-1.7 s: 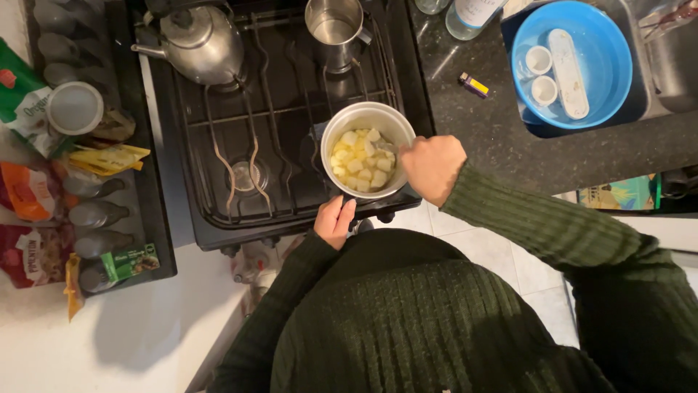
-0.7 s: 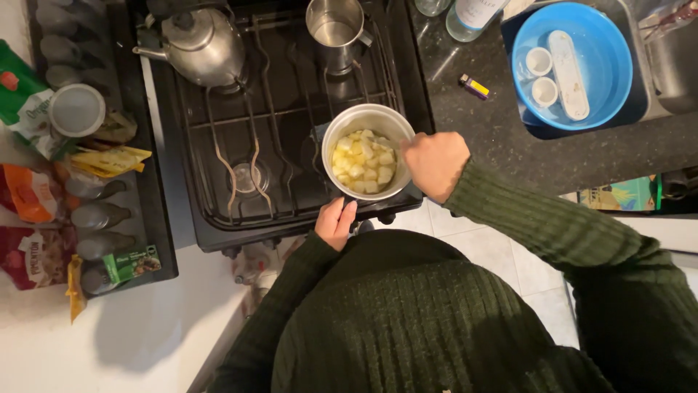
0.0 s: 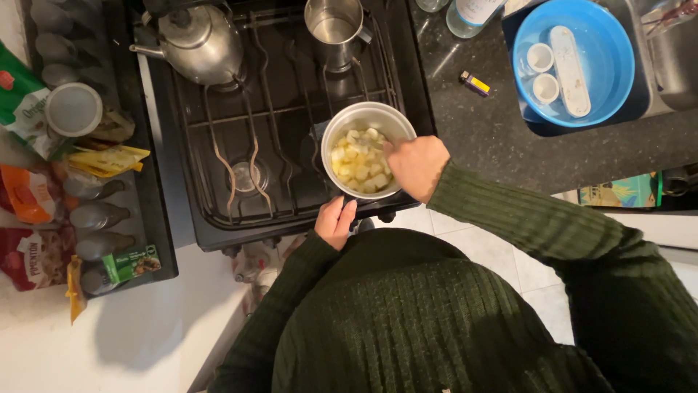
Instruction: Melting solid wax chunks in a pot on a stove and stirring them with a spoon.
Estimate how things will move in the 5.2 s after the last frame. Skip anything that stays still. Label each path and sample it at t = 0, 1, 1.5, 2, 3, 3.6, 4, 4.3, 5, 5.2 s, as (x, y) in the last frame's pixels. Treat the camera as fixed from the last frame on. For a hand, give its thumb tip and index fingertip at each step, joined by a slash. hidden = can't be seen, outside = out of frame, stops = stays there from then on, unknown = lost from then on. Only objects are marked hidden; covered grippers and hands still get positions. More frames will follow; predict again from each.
metal table knife: (373, 146) (361, 163) (360, 160) (365, 163) (377, 164) (377, 188) (388, 157) (397, 136) (389, 166) (398, 160)
right hand: (395, 155)/(397, 161) (395, 171)/(392, 176) (392, 172)/(393, 178) (394, 172)/(396, 182) (404, 163)/(402, 159) (409, 178)/(412, 193) (418, 147)/(417, 158) (420, 139)/(423, 144) (417, 165)/(420, 180) (421, 161)/(423, 174)

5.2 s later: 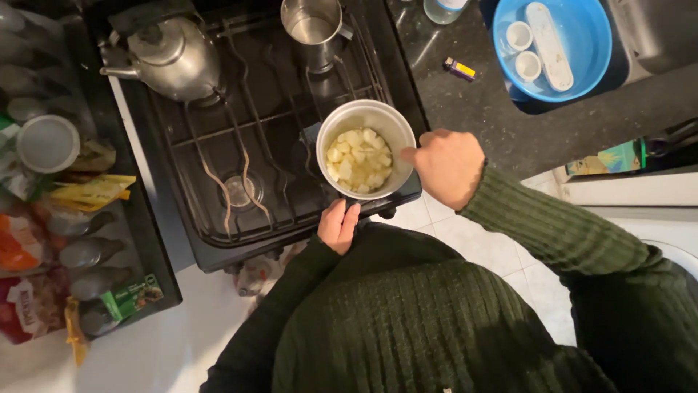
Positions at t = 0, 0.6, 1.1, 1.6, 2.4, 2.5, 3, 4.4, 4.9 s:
metal table knife: (396, 156) (395, 169) (386, 132) (393, 143) (384, 139) (385, 142) (388, 142) (387, 142) (382, 142)
right hand: (420, 154)/(422, 167) (421, 167)/(422, 179) (414, 137)/(413, 149) (417, 144)/(425, 160) (409, 130)/(421, 153) (408, 136)/(421, 163) (416, 137)/(424, 149) (409, 135)/(427, 161) (412, 137)/(417, 154)

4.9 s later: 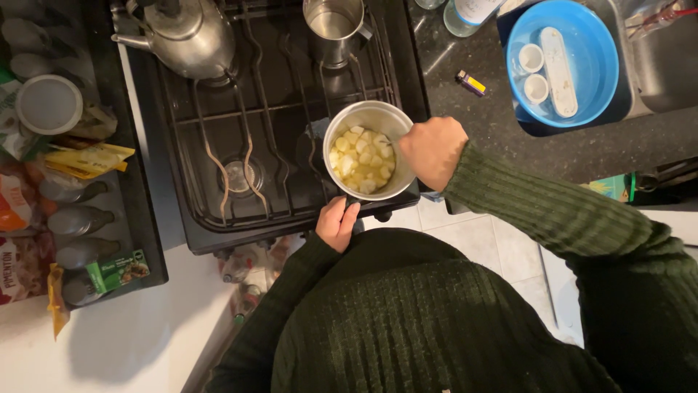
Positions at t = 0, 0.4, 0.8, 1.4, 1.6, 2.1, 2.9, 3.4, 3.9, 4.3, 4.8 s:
metal table knife: (393, 143) (390, 144) (389, 142) (392, 148) (392, 149) (387, 159) (399, 138) (393, 154) (387, 176) (392, 168) (399, 158)
right hand: (422, 142)/(425, 159) (413, 144)/(420, 160) (411, 135)/(419, 152) (412, 150)/(420, 153) (412, 150)/(420, 152) (402, 150)/(412, 156) (431, 136)/(439, 156) (417, 150)/(428, 170) (405, 158)/(418, 178) (386, 162)/(394, 165) (393, 158)/(398, 151)

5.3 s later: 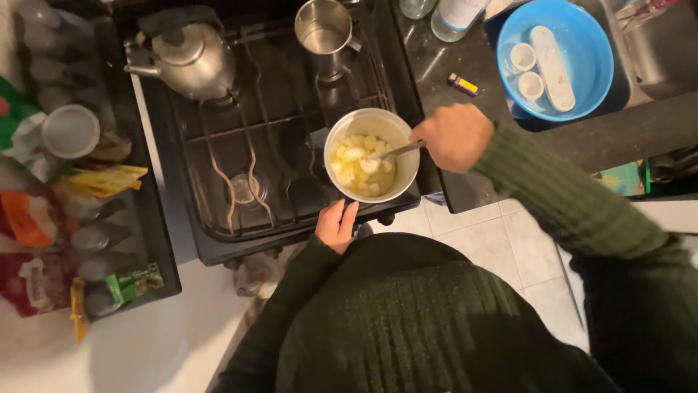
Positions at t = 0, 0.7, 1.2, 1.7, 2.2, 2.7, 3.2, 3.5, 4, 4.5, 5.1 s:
metal saucepan with black handle: (372, 155) (371, 155) (370, 160) (369, 156) (365, 161) (364, 163) (362, 166) (362, 166) (364, 161) (364, 160) (370, 158)
metal table knife: (399, 151) (422, 133) (395, 161) (400, 186) (409, 146) (392, 173) (380, 170) (405, 150) (411, 181) (408, 154) (407, 161)
left hand: (355, 205)/(349, 220) (357, 204)/(350, 201) (355, 211)/(351, 212) (349, 208)/(346, 216) (339, 206)/(345, 225) (335, 213)/(341, 220) (339, 211)/(336, 208) (338, 211)/(334, 207) (338, 207)/(335, 204) (342, 207)/(340, 206) (355, 211)/(352, 215)
right hand: (435, 142)/(433, 141) (445, 136)/(444, 134) (397, 173)/(398, 170) (399, 192)/(395, 187) (419, 155)/(413, 150) (400, 182)/(396, 179) (390, 178)/(385, 176) (411, 158)/(406, 156) (422, 181)/(417, 181) (412, 157)/(409, 155) (413, 164)/(411, 162)

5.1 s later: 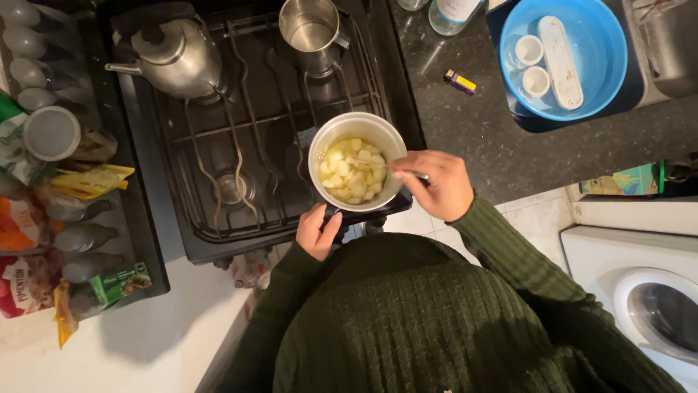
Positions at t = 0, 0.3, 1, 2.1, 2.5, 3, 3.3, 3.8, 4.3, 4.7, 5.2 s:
metal saucepan with black handle: (358, 162) (364, 161) (377, 168) (380, 167) (380, 168) (382, 169) (383, 169) (384, 167) (383, 167) (384, 167) (362, 161)
metal table knife: (389, 168) (402, 152) (421, 158) (431, 165) (431, 164) (429, 164) (429, 166) (431, 169) (435, 164) (440, 159) (402, 161)
left hand: (342, 215)/(339, 219) (356, 219)/(350, 216) (378, 229)/(370, 216) (384, 230)/(369, 223) (384, 229)/(370, 221) (385, 230)/(371, 223) (385, 229)/(372, 220) (386, 229)/(373, 220) (385, 229)/(372, 219) (381, 226)/(372, 220) (345, 210)/(337, 227)
right hand: (396, 172)/(394, 169) (422, 152)/(417, 150) (442, 151)/(441, 159) (454, 157)/(447, 164) (454, 157)/(446, 164) (451, 157)/(444, 164) (452, 157)/(446, 164) (452, 159)/(446, 167) (465, 155)/(458, 164) (475, 152)/(466, 157) (407, 163)/(402, 161)

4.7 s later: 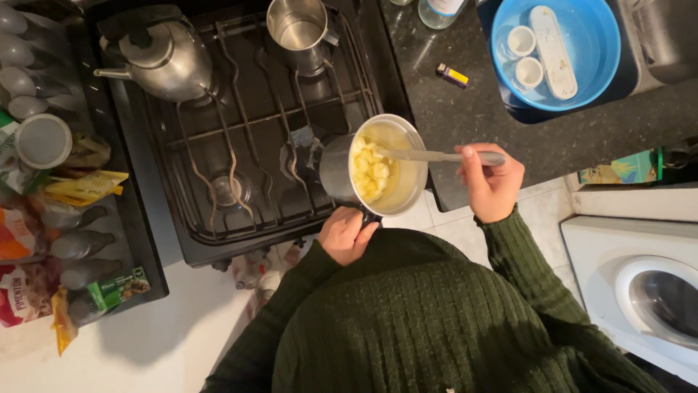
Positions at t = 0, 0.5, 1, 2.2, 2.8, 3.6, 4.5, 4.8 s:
metal saucepan with black handle: (376, 166) (355, 161) stops
metal table knife: (432, 156) (392, 160) (384, 187) (383, 190) (390, 160) (380, 180) (387, 175) (379, 189)
left hand: (376, 225)/(367, 220) (339, 211)/(332, 228) (338, 212)/(333, 223) (337, 208)/(334, 220) (337, 208)/(331, 226) stops
right hand: (466, 148)/(457, 153) (397, 162)/(393, 160) (388, 188)/(387, 188) (392, 188)/(390, 187) (395, 165)/(389, 161) (391, 181)/(390, 179) (393, 178)/(390, 176) (387, 185)/(386, 184)

